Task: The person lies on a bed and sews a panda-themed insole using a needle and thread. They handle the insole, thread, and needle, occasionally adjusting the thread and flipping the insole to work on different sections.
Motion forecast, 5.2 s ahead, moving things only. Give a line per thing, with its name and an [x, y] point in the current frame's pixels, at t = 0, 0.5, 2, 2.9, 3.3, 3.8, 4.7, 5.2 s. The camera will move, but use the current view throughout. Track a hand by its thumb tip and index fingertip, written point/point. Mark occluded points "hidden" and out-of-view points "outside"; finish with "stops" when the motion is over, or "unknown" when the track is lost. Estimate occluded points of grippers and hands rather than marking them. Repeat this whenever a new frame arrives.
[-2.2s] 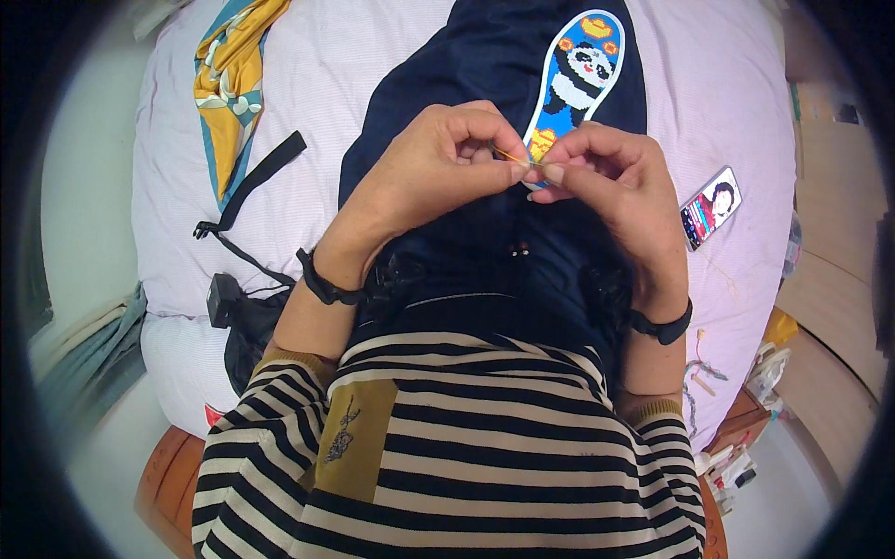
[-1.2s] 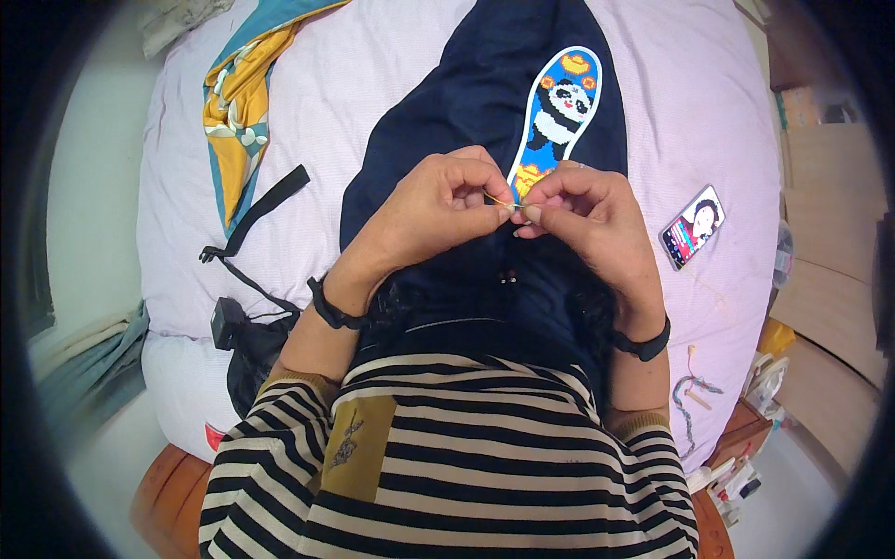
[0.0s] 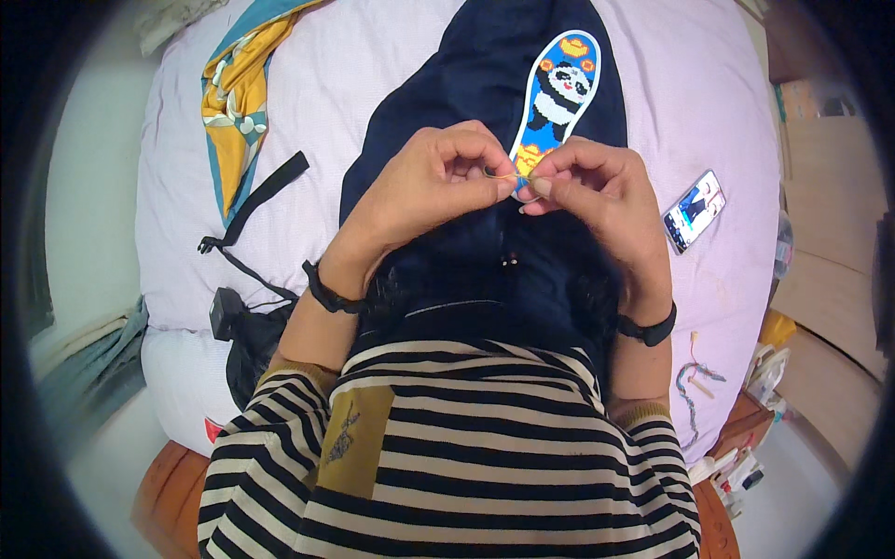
yellow thread: [503, 176] [503, 188] [506, 185] [503, 190] [503, 191] stops
sewing needle: [527, 179] [527, 189] [521, 186] [521, 189] [519, 192] [520, 194] stops
left hand: [510, 192]/[507, 185] [509, 205]/[505, 200] [495, 192]/[503, 189] [496, 196]/[506, 195] [499, 195]/[507, 196] [500, 209]/[504, 202] [504, 211]/[502, 207] [509, 214]/[504, 209]
right hand: [537, 178]/[532, 178] [538, 192]/[534, 191] [532, 193]/[526, 188] [536, 197]/[528, 190] [536, 195]/[525, 187] [537, 198]/[525, 190] [534, 203]/[525, 199] [534, 203]/[527, 200]

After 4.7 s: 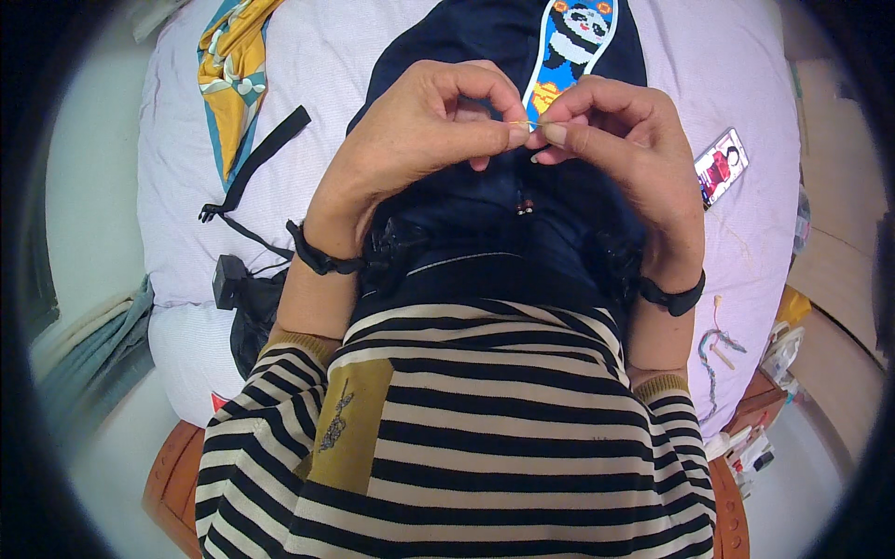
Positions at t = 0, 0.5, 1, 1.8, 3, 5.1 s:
yellow thread: [520, 123] [523, 124] [519, 122] [525, 130] [579, 101] [625, 95]
sewing needle: [538, 124] [541, 125] [542, 124] [543, 133] [597, 100] hidden
left hand: [523, 137]/[520, 135] [528, 141]/[522, 137] [526, 141]/[521, 136] [530, 149]/[524, 147] [558, 110]/[564, 104] [537, 101]/[532, 14]
right hand: [556, 129]/[545, 125] [555, 129]/[547, 127] [557, 128]/[551, 124] [557, 137]/[553, 131] [591, 124]/[603, 106] [722, 98]/[713, 88]

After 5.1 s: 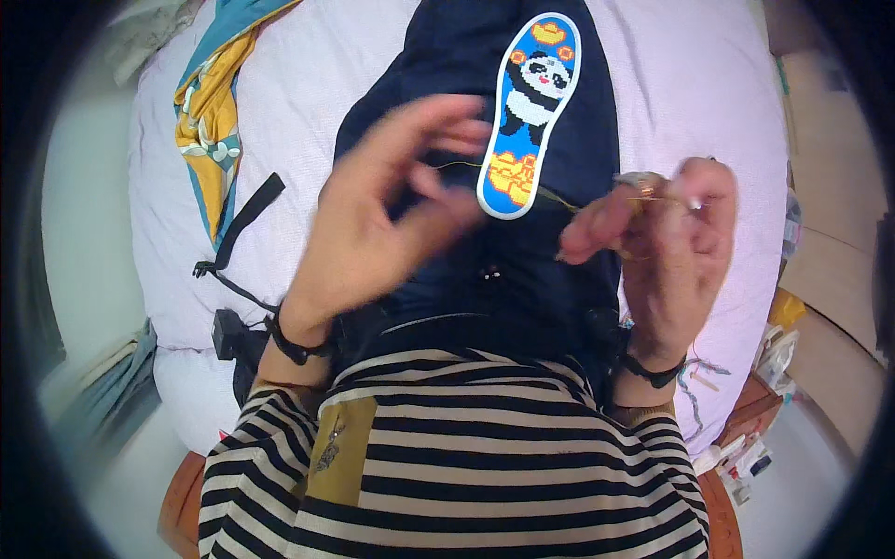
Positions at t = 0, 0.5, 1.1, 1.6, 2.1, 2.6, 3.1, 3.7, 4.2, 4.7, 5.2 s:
panda-patterned embroidered insole: [529, 115] [529, 115] [529, 115] [529, 115] [529, 115] [529, 115] [545, 16] [515, 31] [515, 31] [520, 33] [523, 34]
yellow thread: [562, 203] [617, 313] [596, 347] [542, 297] [589, 216] [603, 230] [607, 226] [590, 226] [665, 274] stops
sewing needle: hidden hidden hidden hidden hidden hidden [599, 124] [556, 105] [540, 103] [538, 113] [537, 115]
left hand: [474, 208]/[469, 100] [547, 321]/[544, 344] [463, 341]/[453, 360] [309, 272]/[309, 290] [202, 177]/[206, 179] [491, 206]/[489, 204] [529, 118]/[536, 109] [502, 122]/[514, 117] stops
right hand: [674, 201]/[668, 183] [765, 285]/[752, 271] [818, 347]/[817, 352] [837, 349]/[829, 365] [809, 377]/[812, 369] [809, 237]/[805, 216] [607, 134]/[595, 114] [573, 109]/[556, 97] [549, 112]/[542, 106] [546, 119]/[546, 112] [544, 121]/[547, 115]

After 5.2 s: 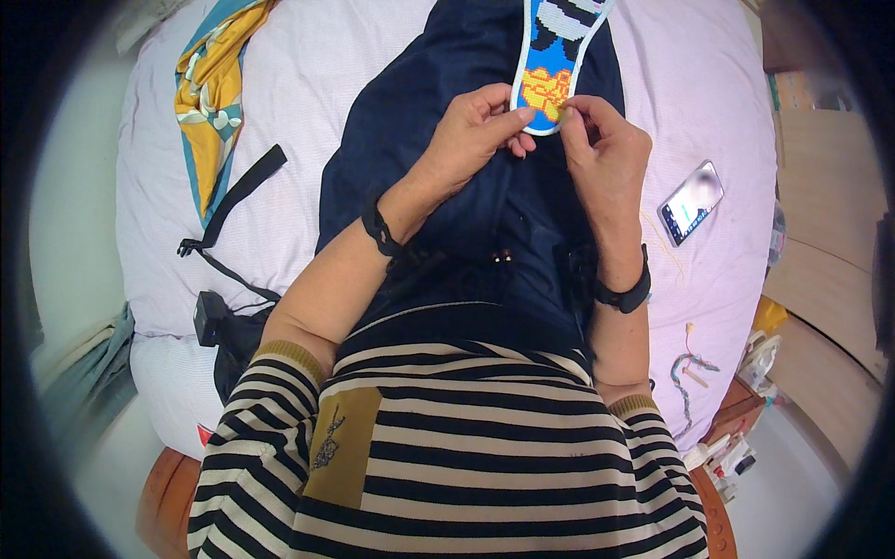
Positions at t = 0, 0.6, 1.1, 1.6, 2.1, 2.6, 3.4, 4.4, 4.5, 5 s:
panda-patterned embroidered insole: [554, 28] [557, 30] [553, 27] [553, 27] [553, 27] [553, 27] [555, 29] [573, 29] [573, 32] [544, 18]
yellow thread: [674, 263] [674, 263] [674, 264] [674, 264] [675, 264] [673, 265] [671, 261] [663, 241] stops
sewing needle: [562, 103] [572, 104] [565, 113] [568, 117] [568, 115] [562, 114] [558, 116] [546, 111] stops
right hand: [569, 110]/[570, 105] [585, 112]/[587, 109] [578, 118]/[580, 115] [580, 121]/[582, 118] [580, 121]/[583, 118] [573, 119]/[575, 115] [566, 119]/[570, 115] [559, 117]/[554, 109] stops

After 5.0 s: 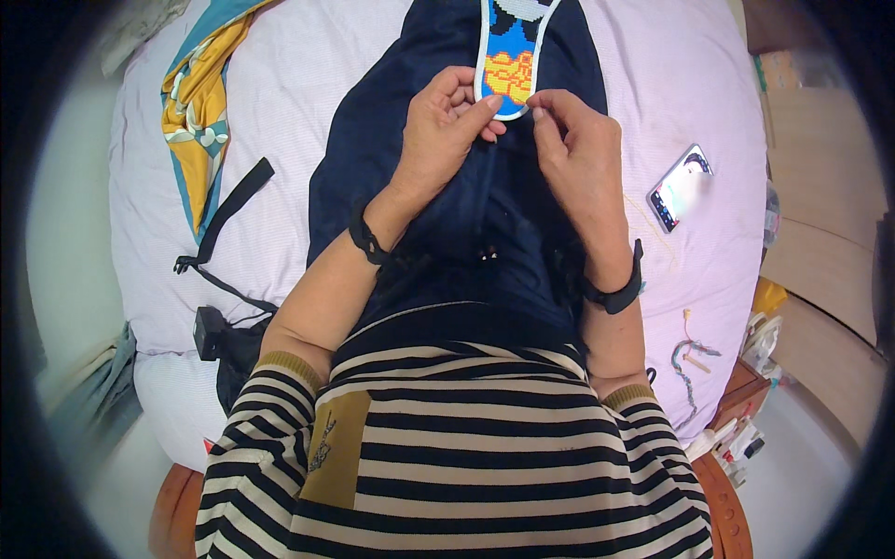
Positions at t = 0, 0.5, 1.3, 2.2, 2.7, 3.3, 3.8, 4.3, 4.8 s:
panda-patterned embroidered insole: [516, 14] [522, 17] [579, 32] [484, 54] [412, 7] [427, 5] [426, 5] [434, 23] [458, 35]
yellow thread: [653, 233] [652, 229] [667, 218] [651, 238] [649, 244] [646, 259] [649, 257] [635, 241] [631, 238]
sewing needle: [524, 102] [523, 105] hidden hidden [568, 88] [518, 101] stops
left hand: [500, 98]/[497, 82] [503, 100]/[500, 83] [477, 91]/[491, 81] [509, 116]/[522, 92] [473, 74]/[478, 41] [486, 77]/[480, 36] [478, 68]/[481, 39] [454, 55]/[474, 41] [465, 67]/[484, 49]
right hand: [538, 109]/[535, 102] [536, 108]/[533, 100] [539, 109]/[523, 99] [532, 132]/[527, 108] [577, 115]/[571, 99] [547, 134]/[537, 101] [540, 136]/[531, 98] [532, 126]/[521, 99] [526, 123]/[523, 109]

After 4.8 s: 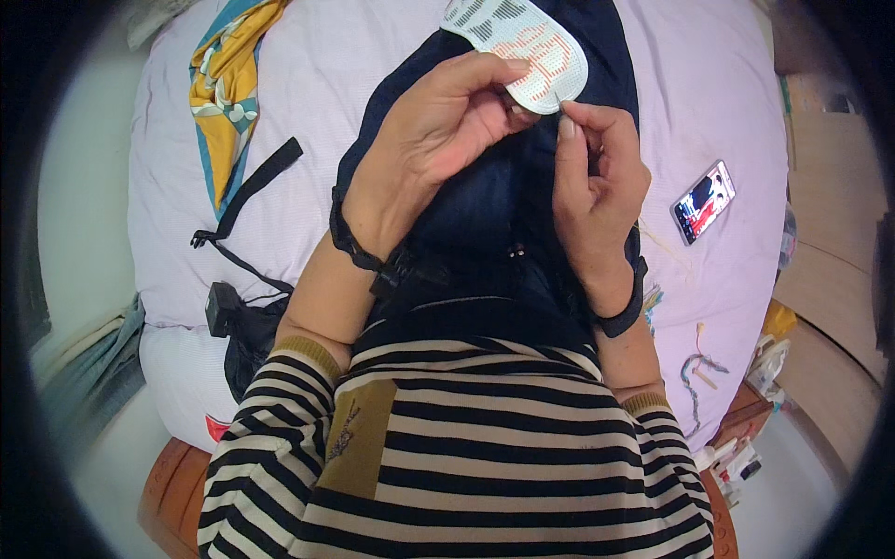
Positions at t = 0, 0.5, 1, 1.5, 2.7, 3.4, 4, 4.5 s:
panda-patterned embroidered insole: [506, 31] [505, 36] [497, 35] [494, 37] [461, 23] [452, 45] [538, 60] [542, 48]
yellow thread: [660, 245] [657, 243] [656, 241] [658, 243] [656, 235] [651, 226] stops
left hand: [512, 62]/[529, 47] [516, 67]/[535, 56] [522, 73]/[537, 58] [523, 79]/[535, 65] [526, 95]/[536, 82] [494, 69]/[518, 56] [444, 63]/[473, 62] [481, 65]/[506, 65]
right hand: [566, 123]/[565, 109] [561, 119]/[560, 108] [554, 111]/[554, 112] [545, 108]/[558, 109] [533, 112]/[551, 107] [521, 115]/[549, 104] [525, 110]/[574, 105] [559, 102]/[577, 96]

